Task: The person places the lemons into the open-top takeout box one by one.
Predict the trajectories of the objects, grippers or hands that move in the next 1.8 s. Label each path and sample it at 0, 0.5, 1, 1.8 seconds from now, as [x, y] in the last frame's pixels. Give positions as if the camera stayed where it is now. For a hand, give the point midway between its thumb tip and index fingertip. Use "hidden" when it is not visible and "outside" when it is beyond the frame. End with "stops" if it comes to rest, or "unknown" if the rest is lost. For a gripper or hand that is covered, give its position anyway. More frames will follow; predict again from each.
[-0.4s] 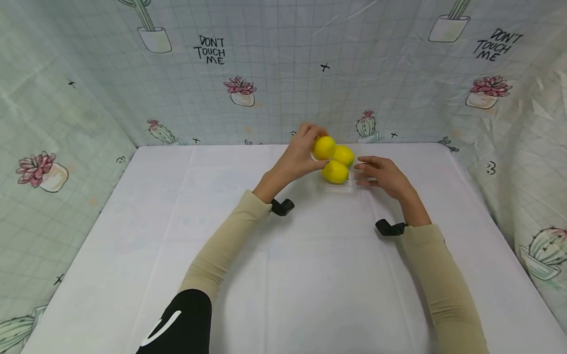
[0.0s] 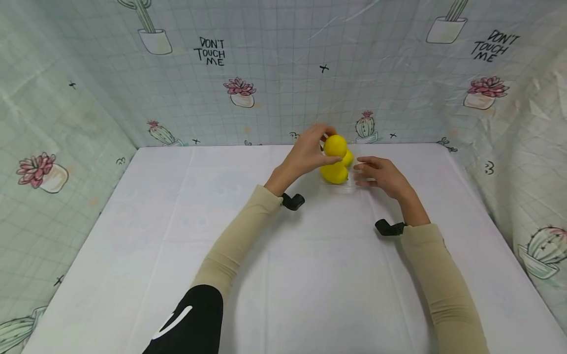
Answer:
yellow lemon: [336, 147] [341, 145] [346, 151] [348, 164]
left hand: [338, 147] [342, 146] [346, 152] [349, 159]

